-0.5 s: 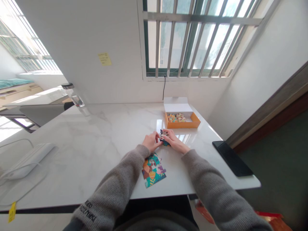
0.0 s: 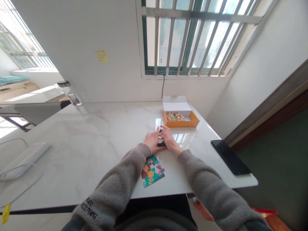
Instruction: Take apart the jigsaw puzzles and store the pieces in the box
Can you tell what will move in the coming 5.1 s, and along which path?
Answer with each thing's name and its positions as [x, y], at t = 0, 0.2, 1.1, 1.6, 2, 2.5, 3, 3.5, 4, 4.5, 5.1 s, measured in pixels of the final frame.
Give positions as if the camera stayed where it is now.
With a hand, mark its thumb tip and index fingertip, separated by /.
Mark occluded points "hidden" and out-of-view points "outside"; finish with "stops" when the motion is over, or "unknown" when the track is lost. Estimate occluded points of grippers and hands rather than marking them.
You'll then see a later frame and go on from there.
dark blue puzzle piece: hidden hidden hidden hidden hidden hidden hidden [147, 149] [145, 147] [147, 148] [162, 145]
left hand: [166, 147]/[160, 128] [164, 147]/[159, 128] [150, 147]/[150, 144] [153, 140]/[156, 140] [155, 140]/[157, 137] [158, 143]/[158, 141] [158, 142]/[157, 137] [148, 151]/[149, 145] [145, 149]/[148, 143] [145, 150]/[147, 144] [159, 145]/[158, 143]
right hand: [164, 129]/[161, 126] [160, 141]/[159, 129] [163, 142]/[161, 130] [162, 142]/[161, 131] [162, 142]/[161, 130] [163, 145]/[160, 131] [162, 145]/[160, 130] [165, 144]/[163, 129] [165, 144]/[163, 130] [165, 144]/[163, 130] [165, 144]/[161, 133]

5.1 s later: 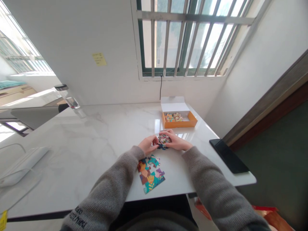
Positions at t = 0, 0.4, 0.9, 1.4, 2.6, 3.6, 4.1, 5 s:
stack of puzzle pieces: [164, 139] [161, 141] [155, 139] [148, 137] [147, 137] [148, 135] [147, 136] [143, 134]
colorful assembled jigsaw section: [151, 173] [151, 173] [151, 173] [151, 173] [151, 173] [151, 173] [151, 173] [150, 159]
teal and white puzzle piece: [154, 162] [154, 162] [154, 162] [154, 162] [154, 145] hidden hidden hidden
left hand: [158, 146]/[157, 144] [161, 152]/[159, 129] [157, 149]/[155, 128] [150, 146]/[147, 127] [148, 147]/[146, 127] [153, 146]/[148, 126] [148, 144]/[145, 126] [145, 141]/[141, 126]
right hand: [164, 145]/[159, 134] [163, 147]/[159, 130] [157, 134]/[158, 125] [157, 138]/[155, 132] [156, 146]/[152, 144] [150, 128]/[147, 125] [148, 136]/[148, 127] [146, 146]/[145, 143]

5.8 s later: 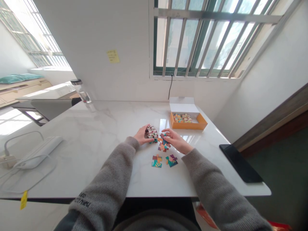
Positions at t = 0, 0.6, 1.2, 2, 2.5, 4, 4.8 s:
stack of puzzle pieces: [151, 132] [152, 133] [151, 133] [151, 133] [150, 132] [155, 136] [158, 138]
teal and yellow puzzle piece: [157, 162] [157, 162] [157, 162] [157, 162] [158, 143] hidden hidden
teal and purple puzzle piece: [171, 160] [171, 160] [171, 160] [171, 160] [171, 160] [160, 142] hidden
left hand: [153, 140]/[150, 125] [154, 141]/[150, 123] [153, 141]/[150, 124] [154, 141]/[149, 123] [152, 139]/[149, 123] [158, 147]/[155, 125] [162, 149]/[160, 126]
right hand: [164, 137]/[163, 133] [160, 139]/[158, 135] [162, 148]/[163, 144] [160, 167]/[161, 156] [160, 145]/[161, 144] [161, 142]/[162, 140] [162, 129]/[159, 125]

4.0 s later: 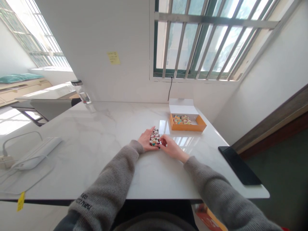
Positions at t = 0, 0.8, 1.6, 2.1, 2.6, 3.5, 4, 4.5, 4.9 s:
orange puzzle box: [187, 121] [187, 121] [182, 124] [166, 133] stops
stack of puzzle pieces: [154, 138] [158, 139] [150, 131] [146, 127] [168, 129] [174, 130] stops
left hand: [157, 149]/[155, 126] [162, 151]/[159, 128] [155, 141]/[147, 120] [151, 138]/[142, 116] unknown
right hand: [161, 144]/[161, 142] [162, 130]/[159, 126] [167, 134]/[166, 127] [149, 151]/[143, 143] [172, 141]/[167, 117] [178, 139]/[171, 121] [179, 133]/[173, 127] [176, 131]/[172, 129] [177, 127]/[172, 126]

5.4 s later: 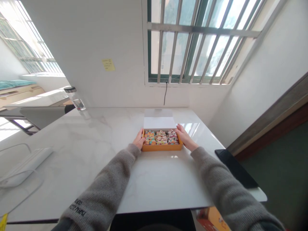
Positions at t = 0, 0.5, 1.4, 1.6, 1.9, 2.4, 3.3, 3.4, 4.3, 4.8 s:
orange puzzle box: [162, 139] [154, 142] [154, 149] [154, 148] [155, 147] [154, 150] [153, 155] [153, 154] [154, 151] [149, 146]
stack of puzzle pieces: [172, 137] [166, 142] hidden hidden hidden hidden hidden hidden hidden hidden
left hand: [145, 138]/[143, 128] [136, 133]/[136, 129] [138, 156]/[138, 138] [139, 162]/[139, 137] [140, 161]/[139, 137] [139, 158]/[138, 139] [146, 153]/[146, 143] [146, 154]/[146, 142] [166, 172]/[162, 153] [141, 166]/[148, 154]
right hand: [176, 129]/[176, 123] [170, 133]/[169, 128] [170, 156]/[169, 136] [170, 157]/[170, 136] [170, 157]/[170, 136] [172, 159]/[170, 139] [165, 157]/[164, 146] [165, 155]/[164, 144] [167, 153]/[162, 149] [164, 148]/[163, 134]

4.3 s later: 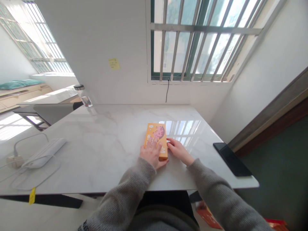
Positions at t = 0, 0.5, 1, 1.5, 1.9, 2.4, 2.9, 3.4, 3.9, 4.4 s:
orange puzzle box: [156, 141] [151, 136] [151, 129] [153, 121] stops
left hand: [167, 161]/[163, 144] [145, 155]/[151, 144] [136, 138]/[135, 131] [139, 130]/[140, 127] [139, 130]/[139, 124] [146, 152]/[150, 144] [144, 149]/[147, 149] [145, 151]/[148, 149] [145, 150]/[148, 148] [143, 139]/[143, 130]
right hand: [168, 144]/[164, 141] [166, 140]/[164, 127] [168, 137]/[164, 131] [169, 128]/[165, 123] [169, 128]/[166, 121] [165, 148]/[159, 144] [158, 153]/[154, 149] [160, 152]/[155, 149] [162, 149]/[157, 146] [171, 128]/[170, 122]

